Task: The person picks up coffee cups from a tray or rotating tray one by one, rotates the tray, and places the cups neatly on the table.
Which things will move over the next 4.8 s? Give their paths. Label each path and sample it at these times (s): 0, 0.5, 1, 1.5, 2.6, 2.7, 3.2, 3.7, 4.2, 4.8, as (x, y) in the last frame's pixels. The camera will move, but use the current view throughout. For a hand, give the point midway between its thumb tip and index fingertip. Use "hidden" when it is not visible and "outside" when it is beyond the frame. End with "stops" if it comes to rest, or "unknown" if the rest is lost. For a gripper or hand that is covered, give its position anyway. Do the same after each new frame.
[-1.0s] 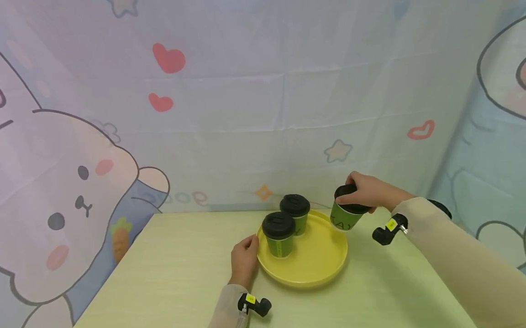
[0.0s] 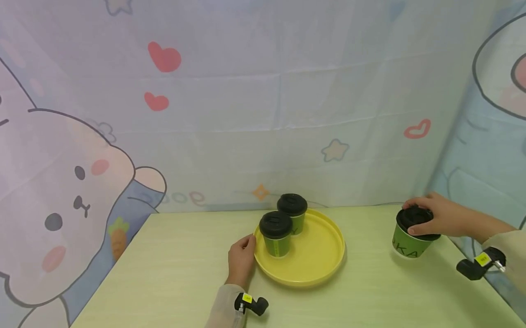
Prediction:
green coffee cup with black lid: (413, 233) (427, 245) (429, 245) stops
left hand: (253, 231) (253, 231) (253, 231) (254, 231) (253, 230) (253, 231) (253, 231) (253, 231) (253, 230) (247, 222)
right hand: (394, 216) (411, 222) (415, 222) (416, 223) (365, 195) (360, 198) (343, 226) (336, 234) stops

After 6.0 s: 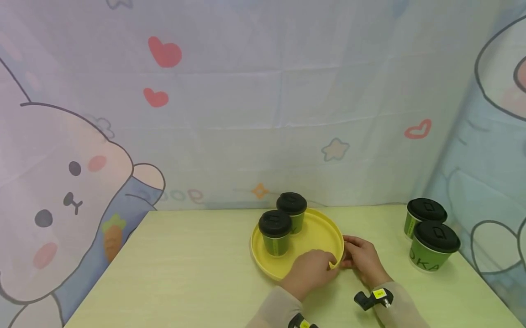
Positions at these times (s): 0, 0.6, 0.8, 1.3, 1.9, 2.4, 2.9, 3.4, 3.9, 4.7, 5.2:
left hand: (330, 260) (326, 266) (321, 268) (310, 274) (293, 274) (286, 274) (282, 273) (280, 255) (251, 223) (252, 227) (252, 227)
right hand: (335, 235) (335, 235) (335, 235) (335, 235) (334, 234) (334, 235) (335, 235) (335, 235) (335, 234) (335, 234) (314, 193)

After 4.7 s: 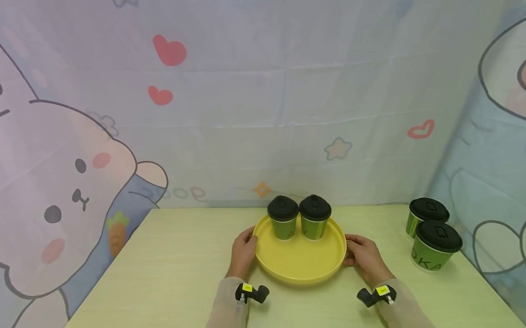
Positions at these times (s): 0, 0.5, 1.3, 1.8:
green coffee cup with black lid: (314, 217) (314, 217) (311, 217) (327, 200)
right hand: (337, 233) (316, 192) (308, 205) (326, 187)

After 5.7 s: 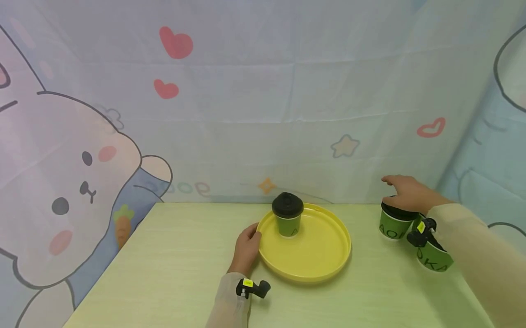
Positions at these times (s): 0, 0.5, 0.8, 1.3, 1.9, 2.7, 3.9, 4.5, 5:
left hand: (259, 222) (259, 222) (259, 222) (259, 222) (259, 222) (266, 223) (334, 262) (325, 268) (317, 269)
right hand: (372, 188) (340, 200) (338, 219) (342, 228) stops

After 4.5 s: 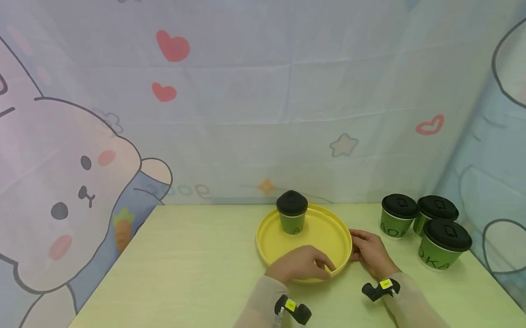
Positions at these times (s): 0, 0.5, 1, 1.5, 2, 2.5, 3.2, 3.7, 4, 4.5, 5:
left hand: (326, 268) (318, 270) (312, 270) (303, 271) (298, 270) (326, 261) (329, 267) (320, 271) (314, 273) (303, 274) (291, 273)

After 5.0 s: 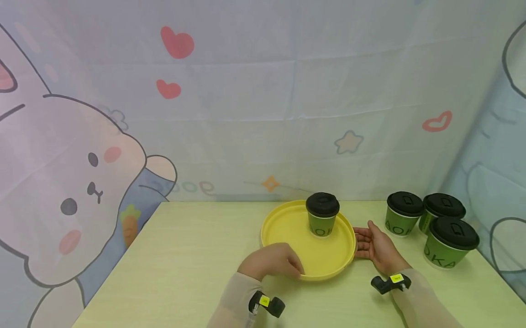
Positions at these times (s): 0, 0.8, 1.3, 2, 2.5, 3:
left hand: (297, 270) (263, 210) (263, 219) stops
right hand: (351, 221) (351, 221) (351, 222) (336, 192) (314, 197) (315, 192)

